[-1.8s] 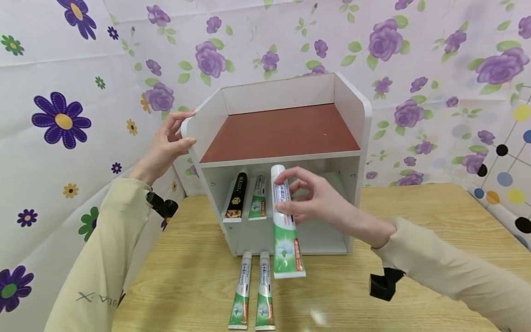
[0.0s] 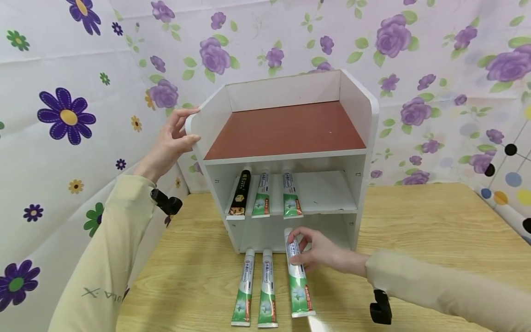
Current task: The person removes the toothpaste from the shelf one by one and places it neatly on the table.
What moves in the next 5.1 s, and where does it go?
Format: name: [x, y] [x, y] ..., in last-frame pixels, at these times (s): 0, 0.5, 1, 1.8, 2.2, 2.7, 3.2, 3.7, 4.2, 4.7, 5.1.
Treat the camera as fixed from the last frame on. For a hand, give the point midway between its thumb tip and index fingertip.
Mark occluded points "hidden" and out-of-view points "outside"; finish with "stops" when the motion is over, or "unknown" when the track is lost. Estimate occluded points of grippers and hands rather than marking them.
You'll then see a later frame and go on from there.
green and white toothpaste tube: [297, 274] [295, 285] [290, 289] stops
right hand: [287, 249] [285, 260] [280, 264] [277, 268] [281, 262] [290, 260] [294, 220] [290, 194] [286, 193] [281, 195] [278, 196]

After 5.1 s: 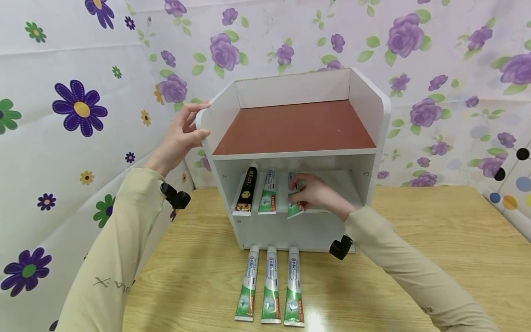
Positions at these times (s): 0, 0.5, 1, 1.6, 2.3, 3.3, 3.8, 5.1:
green and white toothpaste tube: [294, 195] [300, 202] [319, 215] [337, 226] [345, 240] [338, 264] [330, 279] [321, 287]
right hand: [285, 194] [291, 198] [312, 209] [329, 218] [338, 234] [327, 254] [319, 268] [312, 276]

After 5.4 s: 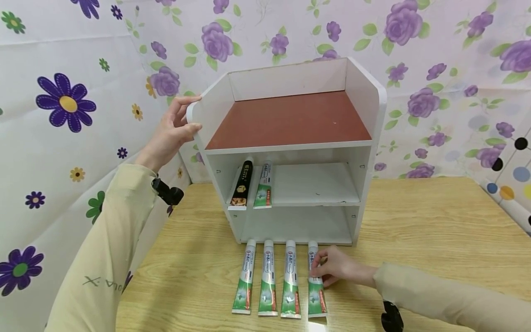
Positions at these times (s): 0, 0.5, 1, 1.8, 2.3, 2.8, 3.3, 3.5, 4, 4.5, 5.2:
right hand: [306, 269] [304, 269] [308, 270] [303, 252] [297, 240] [285, 198] [268, 182] [265, 181] [260, 181] [257, 182] [261, 190]

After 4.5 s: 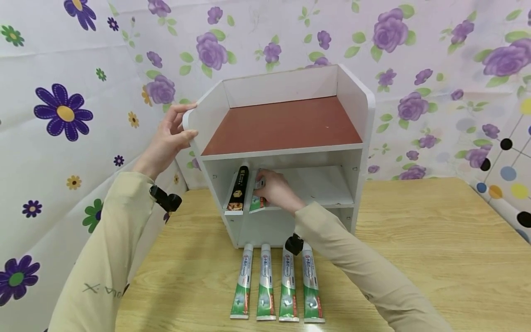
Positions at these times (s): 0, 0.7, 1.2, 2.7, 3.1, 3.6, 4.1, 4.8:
green and white toothpaste tube: [258, 192] [264, 198] [277, 203] [334, 254] [342, 262] [351, 276] [358, 276] [346, 282]
right hand: [252, 186] [257, 193] [270, 201] [332, 252] [338, 260] [342, 267] [346, 268] [336, 276]

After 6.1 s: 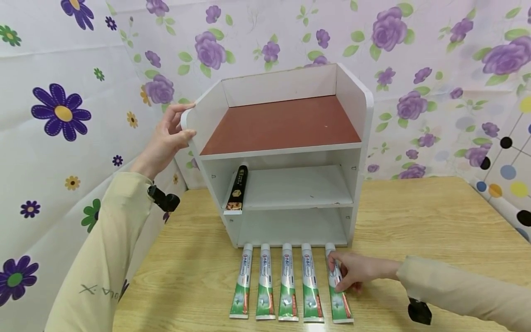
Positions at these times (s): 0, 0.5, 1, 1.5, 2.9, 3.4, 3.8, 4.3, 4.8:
right hand: [329, 277] [331, 278] [325, 249] [317, 233] [249, 181] [238, 184] [231, 190] [229, 190] [234, 196]

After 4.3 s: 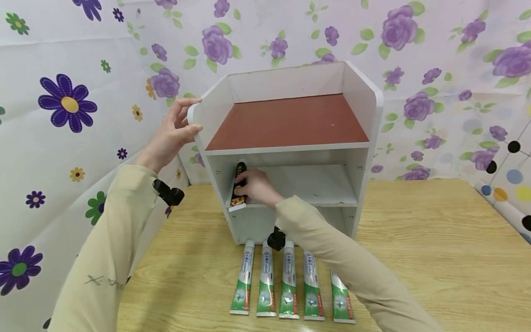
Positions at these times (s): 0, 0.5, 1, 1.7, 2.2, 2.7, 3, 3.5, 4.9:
black toothpaste tube: [239, 186] [245, 193] [260, 198] [286, 220] [311, 235] [340, 254] [359, 262] [386, 270] [393, 279]
right hand: [233, 187] [239, 193] [257, 200] [288, 221] [316, 237] [347, 253] [365, 259] [389, 265] [395, 276]

